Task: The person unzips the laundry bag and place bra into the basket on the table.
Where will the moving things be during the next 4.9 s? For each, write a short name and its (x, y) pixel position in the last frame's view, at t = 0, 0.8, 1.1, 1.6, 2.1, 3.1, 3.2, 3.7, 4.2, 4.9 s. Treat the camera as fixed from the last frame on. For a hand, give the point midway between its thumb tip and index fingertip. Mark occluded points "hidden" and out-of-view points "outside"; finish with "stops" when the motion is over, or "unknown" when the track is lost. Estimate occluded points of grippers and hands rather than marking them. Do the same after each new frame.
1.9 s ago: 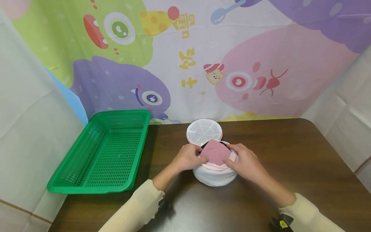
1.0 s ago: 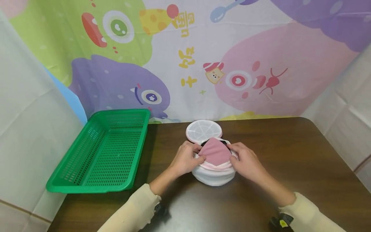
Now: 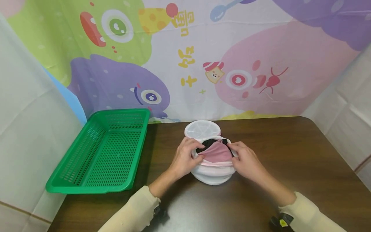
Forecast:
pink bra with black straps: (216, 151) (214, 150) (214, 149) (213, 150) (213, 150) (210, 149) (210, 148) (209, 146) (210, 147) (210, 149)
left hand: (200, 151) (198, 151) (199, 150) (199, 150) (202, 149) (196, 149) (195, 148) (196, 139) (199, 143) (201, 147)
right hand: (227, 148) (226, 148) (225, 147) (223, 148) (223, 147) (227, 146) (226, 145) (226, 146) (226, 146) (216, 150)

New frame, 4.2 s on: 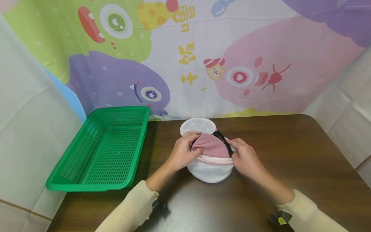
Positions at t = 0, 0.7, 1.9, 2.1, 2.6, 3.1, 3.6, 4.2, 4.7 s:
pink bra with black straps: (211, 145) (211, 147) (209, 142) (208, 142) (206, 141) (205, 139) (205, 136) (202, 132) (198, 127)
left hand: (199, 141) (202, 145) (195, 140) (193, 138) (192, 137) (191, 135) (191, 131) (188, 127) (184, 123)
right hand: (227, 144) (217, 148) (219, 152) stops

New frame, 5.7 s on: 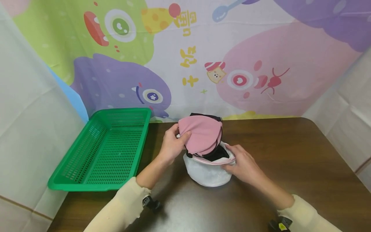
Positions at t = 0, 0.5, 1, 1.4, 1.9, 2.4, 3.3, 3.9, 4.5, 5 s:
pink bra with black straps: (201, 134) (198, 135) (194, 135) (189, 135) (185, 135) (180, 135) (165, 134) (155, 131) (147, 130) (140, 126)
left hand: (188, 128) (186, 129) (182, 129) (177, 130) (173, 130) (168, 129) (153, 127) (146, 125) (137, 124) (131, 121)

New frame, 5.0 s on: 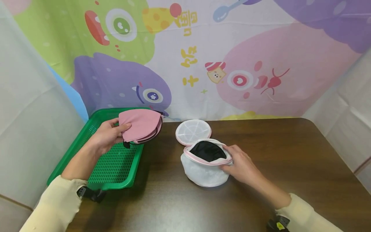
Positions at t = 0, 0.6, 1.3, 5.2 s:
pink bra with black straps: (140, 126) (136, 122) (131, 117) hidden
left hand: (131, 120) (126, 117) (123, 114) unknown

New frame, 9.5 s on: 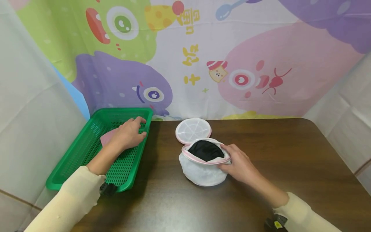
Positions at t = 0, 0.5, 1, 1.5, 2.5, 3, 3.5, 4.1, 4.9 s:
left hand: (147, 126) (154, 127) (167, 132) (177, 137) (189, 145) (193, 147) (191, 148) (191, 148) (193, 150)

